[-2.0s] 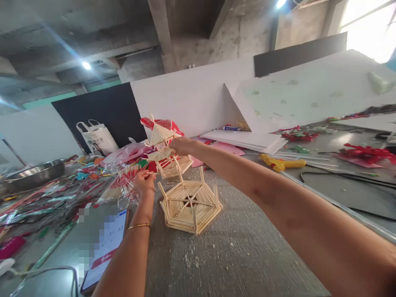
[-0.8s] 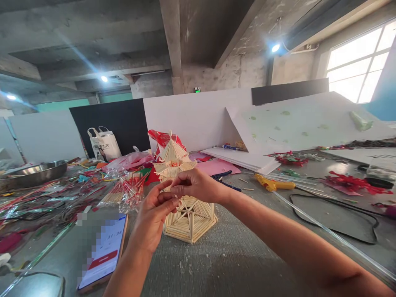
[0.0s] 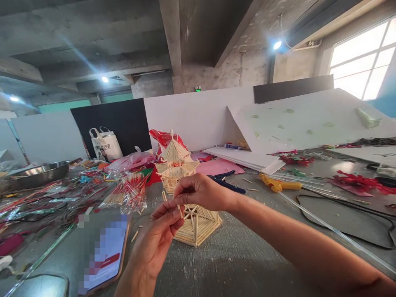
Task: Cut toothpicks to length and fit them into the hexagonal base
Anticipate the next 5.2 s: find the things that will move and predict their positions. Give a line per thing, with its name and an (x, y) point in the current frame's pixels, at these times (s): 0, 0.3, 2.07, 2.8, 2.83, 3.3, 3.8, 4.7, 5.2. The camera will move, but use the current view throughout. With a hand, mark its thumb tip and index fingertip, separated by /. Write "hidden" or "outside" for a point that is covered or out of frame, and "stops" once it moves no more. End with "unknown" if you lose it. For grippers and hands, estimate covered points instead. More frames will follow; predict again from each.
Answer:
short wooden toothpick piece: (180, 211) (179, 216) (227, 255) (215, 244) (217, 245) (232, 236) (240, 232) stops
dark blue cutting pliers: (225, 180) (225, 180) (223, 182) (289, 221) (300, 229) outside (326, 288) (291, 273) (288, 265)
left hand: (180, 212)/(178, 204) (179, 217)/(175, 210) (221, 260)/(224, 261) (213, 249)/(216, 249) (214, 250)/(217, 249) (236, 245)/(232, 241) (243, 238)/(237, 233) (242, 236)/(235, 239) (241, 236)/(241, 239)
right hand: (175, 204)/(175, 204) (174, 208)/(174, 208) (224, 188)/(228, 182) (288, 206)/(296, 236) (296, 211)/(302, 245) outside unknown

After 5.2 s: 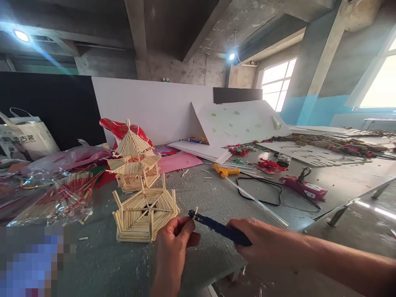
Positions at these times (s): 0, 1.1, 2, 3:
short wooden toothpick piece: (195, 214) (192, 206) (193, 214) (195, 222)
dark blue cutting pliers: (226, 232) (224, 227) (218, 217) (222, 218)
left hand: (193, 219)/(193, 221) (187, 211)/(189, 214) (183, 228)/(183, 211) (202, 234)/(202, 211)
right hand: (245, 250)/(238, 246) (232, 246)/(233, 243) (224, 232)/(233, 227) (232, 235)/(236, 228)

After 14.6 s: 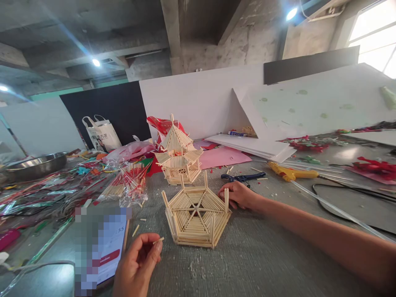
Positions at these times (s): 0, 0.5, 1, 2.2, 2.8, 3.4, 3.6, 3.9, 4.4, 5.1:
short wooden toothpick piece: (160, 240) (167, 245) (172, 242) (174, 243) (171, 241) (175, 243) (177, 245) (176, 244) (175, 241) (176, 240)
left hand: (161, 241)/(157, 240) (167, 250)/(164, 244) (172, 251)/(168, 250) (176, 250)/(169, 252) (170, 244)/(165, 247) (174, 246)/(167, 249) (178, 247)/(170, 250) (177, 248)/(170, 252) (174, 247)/(170, 250) (176, 246)/(173, 248)

